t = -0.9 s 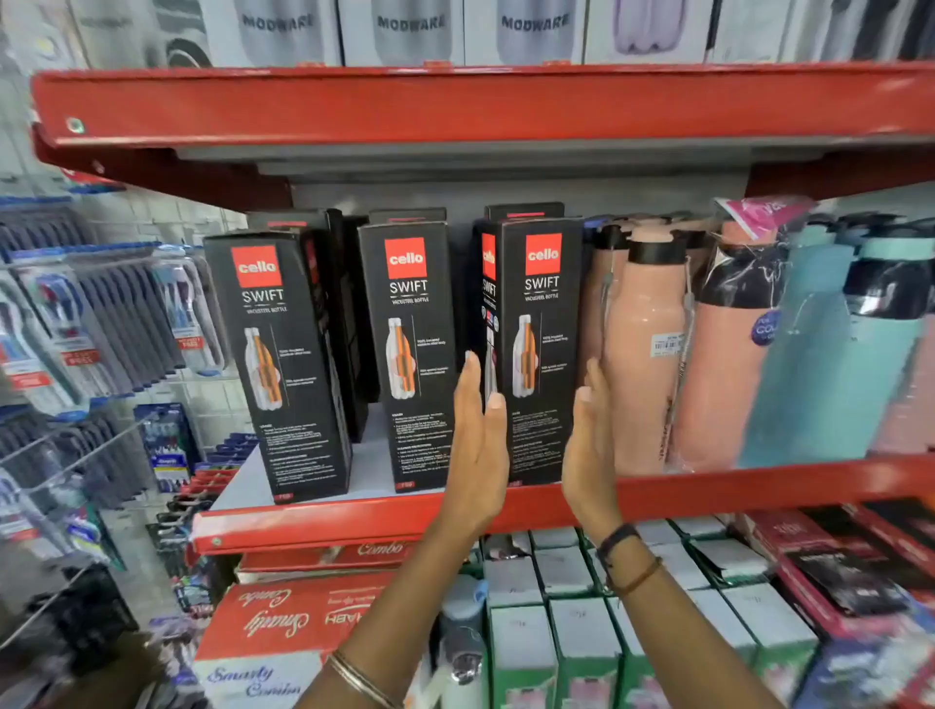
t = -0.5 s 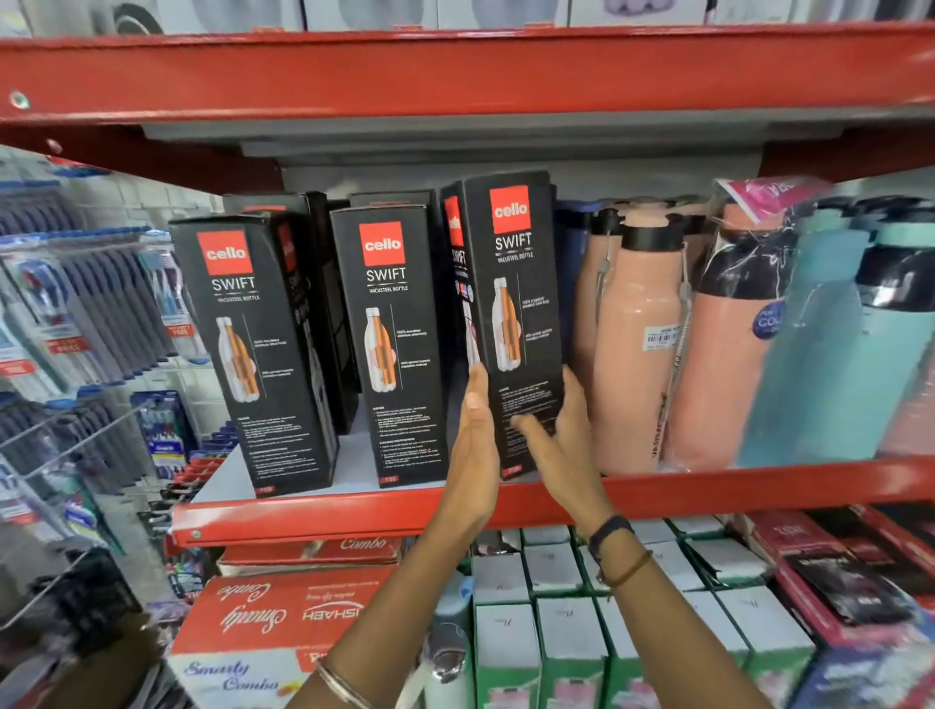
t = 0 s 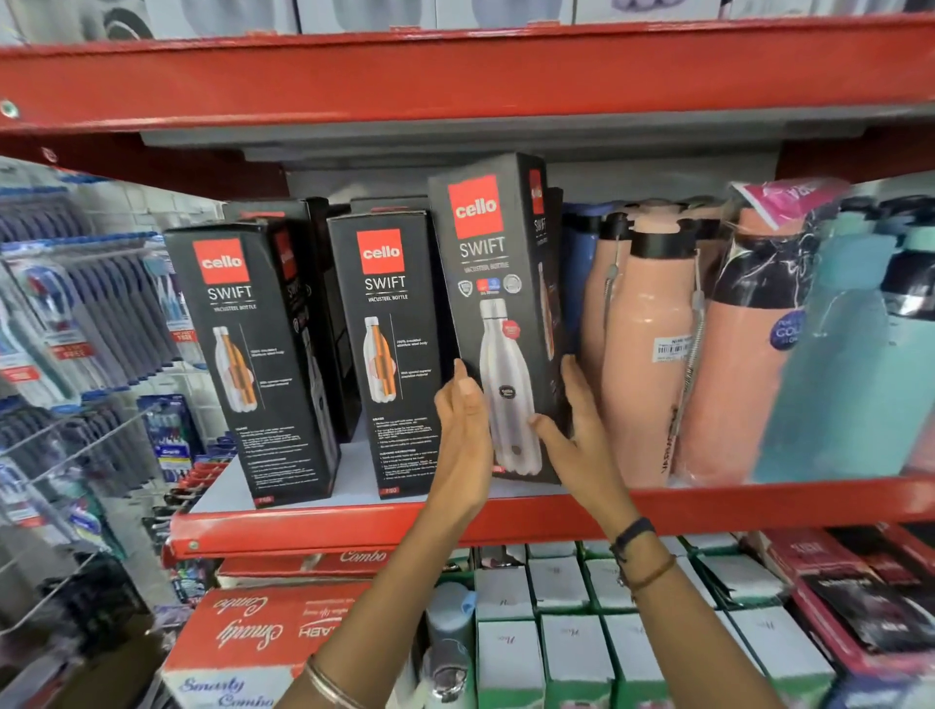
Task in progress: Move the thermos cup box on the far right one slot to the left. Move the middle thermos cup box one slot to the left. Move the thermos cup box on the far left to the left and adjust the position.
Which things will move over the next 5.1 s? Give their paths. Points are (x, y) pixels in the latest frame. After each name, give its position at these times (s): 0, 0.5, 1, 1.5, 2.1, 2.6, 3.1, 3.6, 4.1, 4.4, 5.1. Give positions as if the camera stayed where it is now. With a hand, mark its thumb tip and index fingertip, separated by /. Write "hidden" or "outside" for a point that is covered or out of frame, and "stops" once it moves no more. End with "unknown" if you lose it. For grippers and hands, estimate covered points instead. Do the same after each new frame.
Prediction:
black Cello Swift bottle box: (504, 319) (520, 342) stops
black Cello Swift bottle box: (392, 354) (392, 354) (392, 352) (380, 319) (392, 349) stops
black Cello Swift bottle box: (260, 363) (260, 363) (260, 363) (260, 363) (260, 363) (260, 363) (266, 329) (272, 354) (257, 360) (241, 368) (239, 367)
left hand: (470, 372)/(461, 353) (486, 424)/(481, 386) (336, 405)/(349, 380) (310, 373)/(323, 359) (326, 421)/(354, 394) (176, 428)/(194, 397) (120, 395)/(191, 364) (157, 421)/(218, 386) (146, 434)/(209, 395) (113, 473)/(185, 414) (339, 417)/(344, 391)
right hand: (530, 416)/(563, 357) (537, 437)/(555, 389) (404, 456)/(444, 401) (371, 423)/(441, 360) (410, 445)/(438, 399) (262, 466)/(310, 411) (238, 430)/(329, 366) (300, 447)/(329, 398) (312, 435)/(313, 419) (315, 451)/(308, 437) (436, 419)/(450, 399)

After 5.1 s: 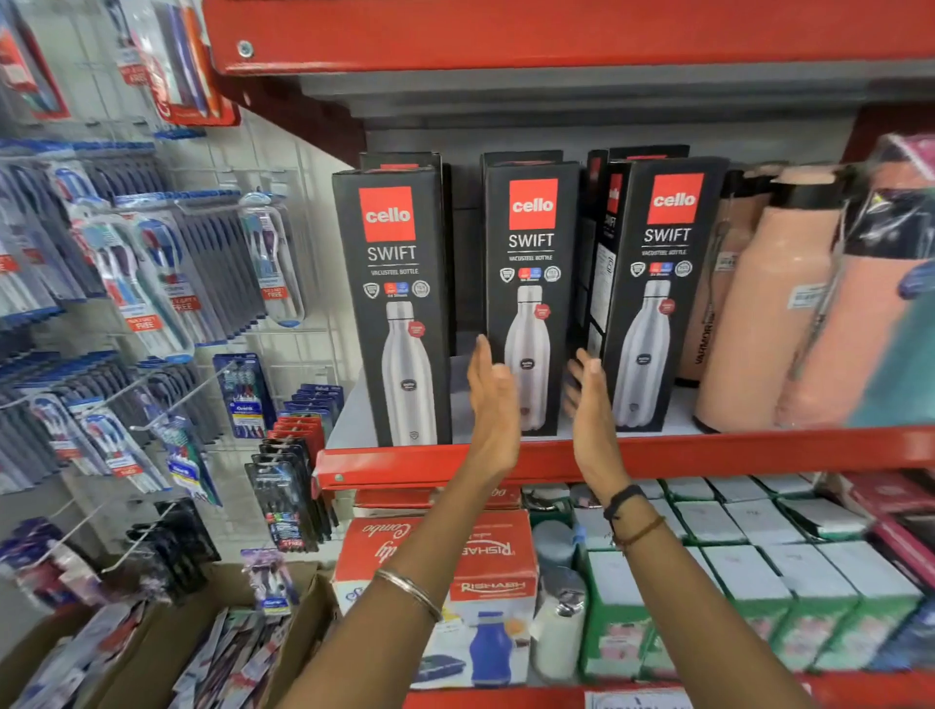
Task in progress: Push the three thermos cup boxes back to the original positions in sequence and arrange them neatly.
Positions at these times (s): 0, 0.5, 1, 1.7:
black Cello Swift bottle box: (529, 300) (542, 303) stops
left hand: (511, 353)/(482, 337) (509, 390)/(497, 348) (663, 375)/(625, 335) (668, 382)/(626, 348)
right hand: (588, 359)/(575, 346) (624, 381)/(578, 369) (716, 359)/(692, 338) (737, 371)/(697, 367)

